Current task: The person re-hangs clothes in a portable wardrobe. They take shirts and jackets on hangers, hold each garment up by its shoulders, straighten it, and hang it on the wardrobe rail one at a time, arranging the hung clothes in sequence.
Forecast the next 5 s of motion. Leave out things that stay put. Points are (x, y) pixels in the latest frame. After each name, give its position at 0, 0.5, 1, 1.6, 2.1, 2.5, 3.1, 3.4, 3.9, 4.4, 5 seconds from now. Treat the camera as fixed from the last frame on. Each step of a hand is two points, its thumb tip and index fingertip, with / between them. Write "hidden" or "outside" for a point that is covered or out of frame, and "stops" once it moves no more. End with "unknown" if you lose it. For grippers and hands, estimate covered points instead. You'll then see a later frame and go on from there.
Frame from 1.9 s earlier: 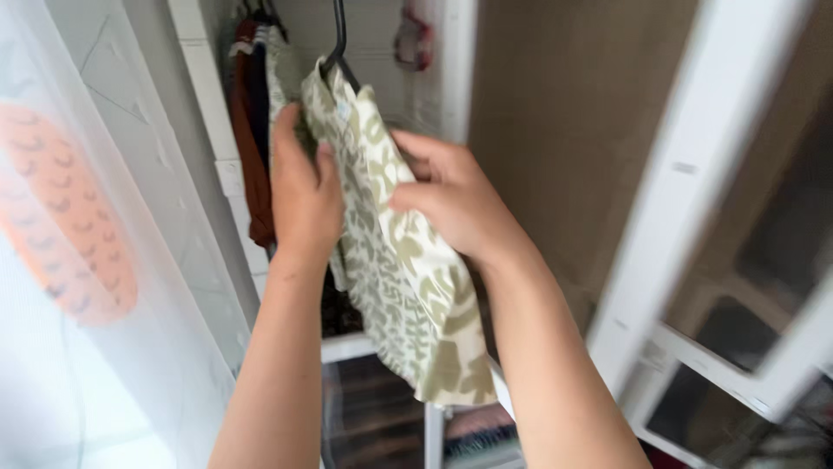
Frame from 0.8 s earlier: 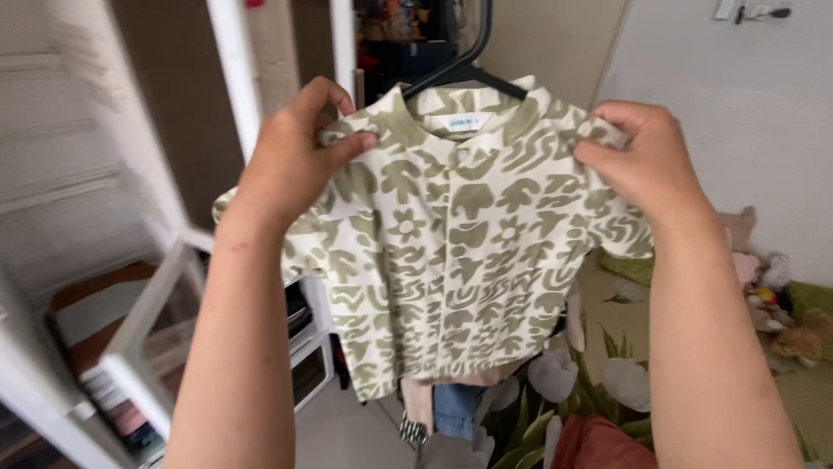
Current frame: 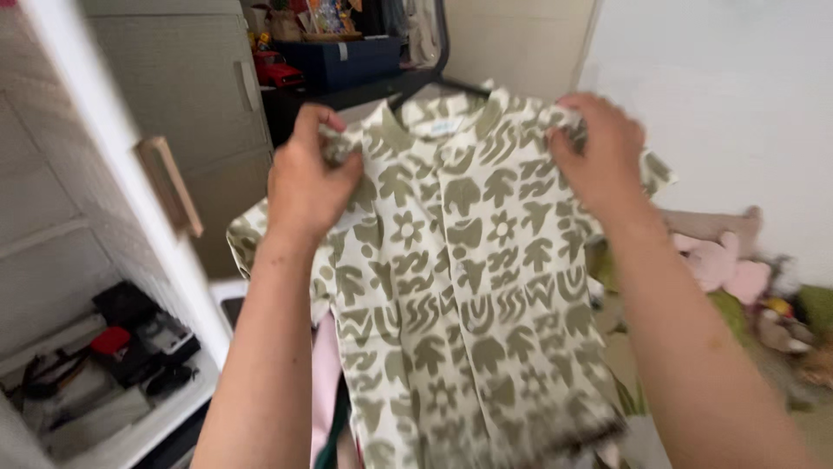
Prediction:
olive and white patterned shirt on hanger: (462, 280) (422, 277) (424, 280) (443, 309) stops
left hand: (354, 156)/(332, 125) (378, 222)/(376, 213) (380, 226)/(379, 216) (353, 212)/(347, 193) unknown
right hand: (552, 134)/(561, 106) (451, 215)/(452, 205) (452, 225)/(452, 212) (401, 206)/(398, 189) outside unknown

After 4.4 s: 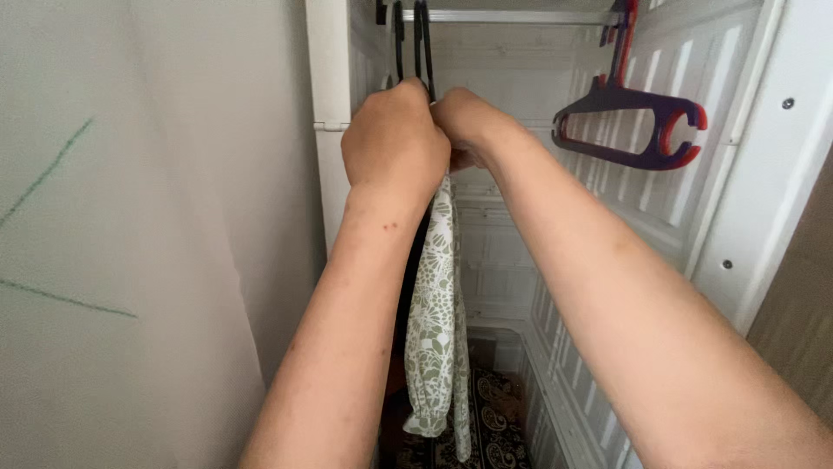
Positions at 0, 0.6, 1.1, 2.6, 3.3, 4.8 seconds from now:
light green floral dress on hanger: (436, 287) (453, 283) (483, 297) hidden hidden hidden
left hand: (423, 132)/(417, 115) (414, 139)/(397, 130) (380, 209)/(374, 189) unknown
right hand: (416, 109)/(421, 129) (449, 97)/(440, 109) (458, 83)/(447, 87) unknown

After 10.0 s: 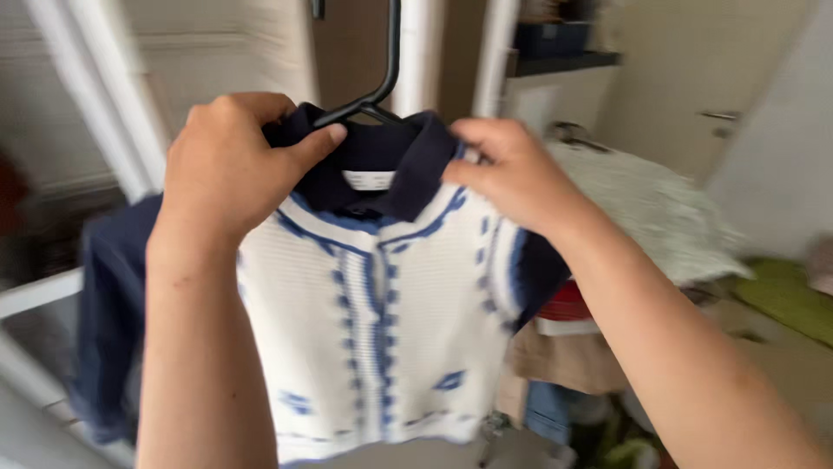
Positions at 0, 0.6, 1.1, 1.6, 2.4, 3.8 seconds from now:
white knit vest with navy shirt on hanger: (371, 300) (644, 272) (610, 235) (569, 260) (590, 225) hidden
left hand: (329, 141)/(294, 145) (592, 173)/(554, 152) (571, 144)/(547, 145) (548, 186)/(540, 168) (581, 151)/(574, 127) outside
right hand: (446, 177)/(440, 169) (767, 147)/(760, 130) (661, 136)/(664, 120) (598, 187)/(602, 179) (615, 167)/(621, 153) outside

